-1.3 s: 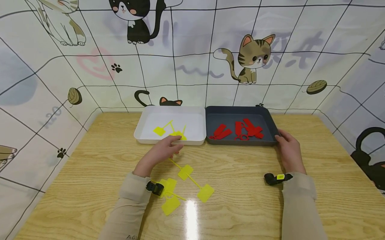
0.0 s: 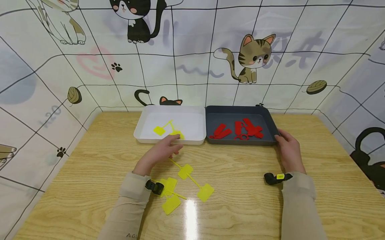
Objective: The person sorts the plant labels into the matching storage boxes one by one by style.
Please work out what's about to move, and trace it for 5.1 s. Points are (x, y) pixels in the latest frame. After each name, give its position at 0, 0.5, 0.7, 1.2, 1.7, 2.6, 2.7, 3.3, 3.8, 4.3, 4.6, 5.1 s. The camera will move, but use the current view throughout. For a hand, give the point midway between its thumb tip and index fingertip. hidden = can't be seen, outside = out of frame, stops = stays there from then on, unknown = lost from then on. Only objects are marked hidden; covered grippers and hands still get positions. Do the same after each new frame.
left hand: (183, 141) (184, 141) (183, 141) (184, 139) (186, 142) (187, 159) (187, 161) (186, 171) (186, 174) (187, 172) (186, 169) (185, 162)

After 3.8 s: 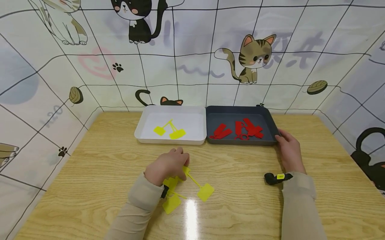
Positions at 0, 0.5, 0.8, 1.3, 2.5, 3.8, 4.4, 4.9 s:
yellow T-shaped plant label: (183, 172) (180, 173) (178, 173) (181, 166) (188, 135) (184, 123) (185, 129) (188, 130)
left hand: (187, 173) (188, 172) (186, 169) (186, 161) (187, 134) (186, 131) (188, 135) (188, 135)

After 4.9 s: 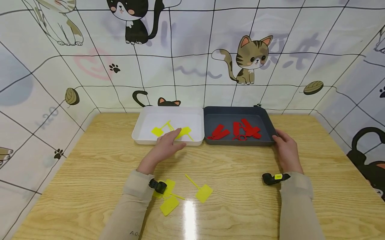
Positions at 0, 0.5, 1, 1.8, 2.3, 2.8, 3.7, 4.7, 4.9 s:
yellow T-shaped plant label: (203, 192) (203, 192) (203, 192) (203, 192) (203, 193) (206, 182) (204, 164) (200, 134) (189, 124)
left hand: (185, 136) (186, 136) (182, 136) (184, 171) (187, 176) (187, 177) (189, 172) (188, 149) (183, 141)

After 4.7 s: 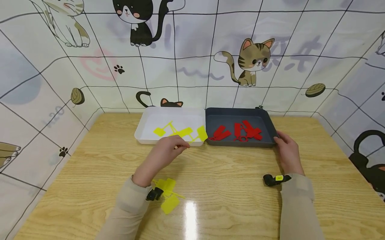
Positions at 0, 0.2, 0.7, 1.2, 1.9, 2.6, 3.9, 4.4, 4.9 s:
yellow T-shaped plant label: (202, 135) (191, 125) (172, 118) (160, 120) (160, 124) stops
left hand: (190, 149) (185, 141) (170, 133) (163, 132) (163, 133) (164, 134) (165, 133) (168, 134) (169, 136)

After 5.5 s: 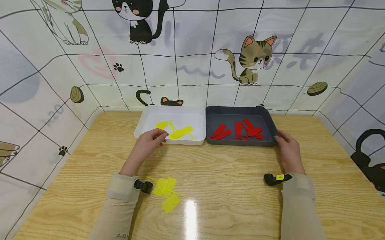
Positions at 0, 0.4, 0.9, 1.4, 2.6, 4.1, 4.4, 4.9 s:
yellow T-shaped plant label: (161, 187) (161, 187) (161, 187) (161, 186) (173, 169) (175, 123) (166, 120) (159, 129)
yellow T-shaped plant label: (170, 203) (170, 203) (170, 203) (170, 203) (182, 190) stops
yellow T-shaped plant label: (170, 185) (170, 185) (170, 185) (170, 185) (179, 174) stops
left hand: (170, 137) (172, 156) (170, 170) (163, 186) (174, 172) (174, 121) (166, 121) (163, 131)

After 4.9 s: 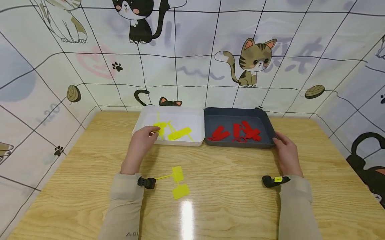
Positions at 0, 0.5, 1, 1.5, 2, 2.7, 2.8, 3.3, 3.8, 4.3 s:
yellow T-shaped plant label: (158, 129) (159, 133) (161, 136) stops
yellow T-shaped plant label: (180, 191) (180, 191) (180, 191) (180, 191) (180, 191) (180, 191) (180, 191) (180, 191) (182, 190) (197, 172)
left hand: (161, 131) (167, 140) (168, 141) (165, 143) (167, 135) (177, 158) (177, 160) (173, 169) stops

